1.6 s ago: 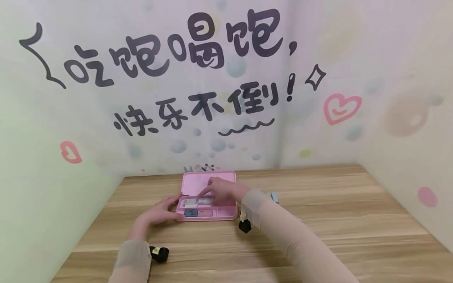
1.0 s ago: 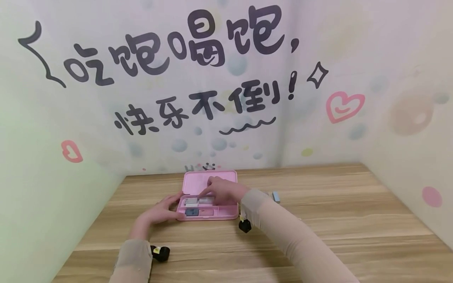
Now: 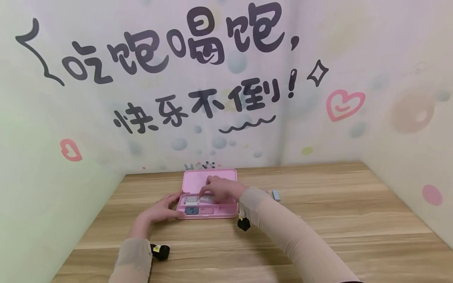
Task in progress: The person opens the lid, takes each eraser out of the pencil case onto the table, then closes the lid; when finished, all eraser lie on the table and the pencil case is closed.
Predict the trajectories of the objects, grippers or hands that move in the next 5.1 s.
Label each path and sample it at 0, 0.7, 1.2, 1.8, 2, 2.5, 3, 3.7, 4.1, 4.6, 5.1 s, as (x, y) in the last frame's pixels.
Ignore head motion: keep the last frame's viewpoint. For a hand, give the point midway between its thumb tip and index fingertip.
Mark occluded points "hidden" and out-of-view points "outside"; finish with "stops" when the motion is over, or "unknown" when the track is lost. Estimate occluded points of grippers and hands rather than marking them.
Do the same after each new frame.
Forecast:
pale lavender eraser: (207, 199) (208, 191) (219, 188) (238, 185) (248, 184) (269, 186) (286, 186) (288, 190) (288, 191) stops
right hand: (206, 198) (208, 188) (219, 188) (238, 185) (246, 185) (268, 188) (284, 188) (287, 191) stops

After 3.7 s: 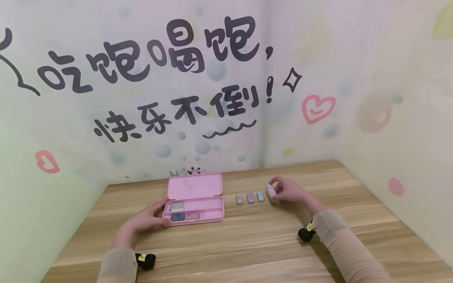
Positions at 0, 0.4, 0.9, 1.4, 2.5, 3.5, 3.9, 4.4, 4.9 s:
right hand: (270, 192) (270, 193) (269, 194) (268, 194) (216, 197) (191, 214) stops

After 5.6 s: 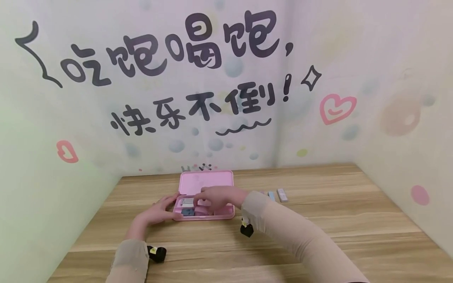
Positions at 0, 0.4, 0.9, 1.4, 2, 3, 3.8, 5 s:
pink eraser: (202, 209) (205, 200) (214, 197) (231, 197) (247, 204) (252, 210) stops
right hand: (201, 209) (205, 200) (214, 197) (230, 196) (247, 203) (251, 211) (251, 213) (235, 201)

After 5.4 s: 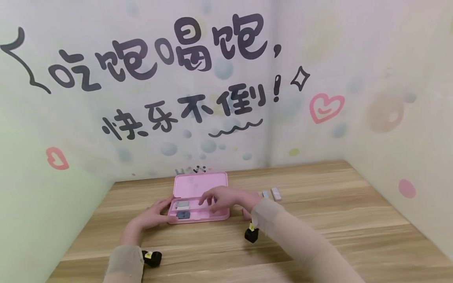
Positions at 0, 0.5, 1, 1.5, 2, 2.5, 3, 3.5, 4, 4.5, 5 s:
dark blue eraser: (183, 215) (183, 215) (183, 215) (183, 215) (183, 214) (186, 208) (190, 206) (202, 203) (222, 199) (245, 203) (257, 204)
right hand: (205, 207) (189, 209) (184, 211) (183, 214) (185, 215) (186, 207) (191, 206) (201, 203) (222, 200) (244, 204) (256, 205)

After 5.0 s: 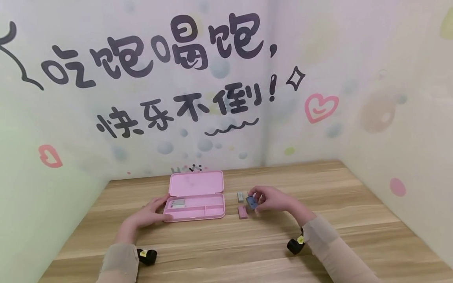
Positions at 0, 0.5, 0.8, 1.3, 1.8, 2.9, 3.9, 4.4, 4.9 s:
right hand: (251, 203) (254, 207) (254, 209) (253, 211) (253, 211) (250, 204) (190, 196) (181, 200) (179, 204)

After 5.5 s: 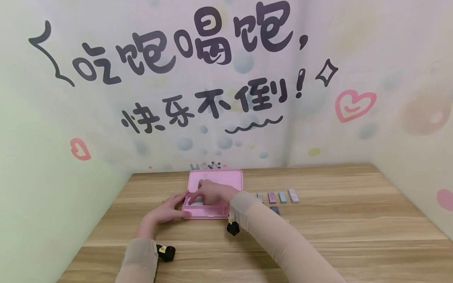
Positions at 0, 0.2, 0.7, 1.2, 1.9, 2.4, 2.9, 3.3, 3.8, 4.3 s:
white eraser: (197, 201) (197, 201) (199, 200) (204, 195) (218, 193) (239, 197) (259, 198) (276, 204) (286, 205) (287, 209)
right hand: (197, 202) (197, 202) (199, 200) (205, 192) (219, 193) (239, 196) (258, 199) (276, 204) (286, 206) (287, 209)

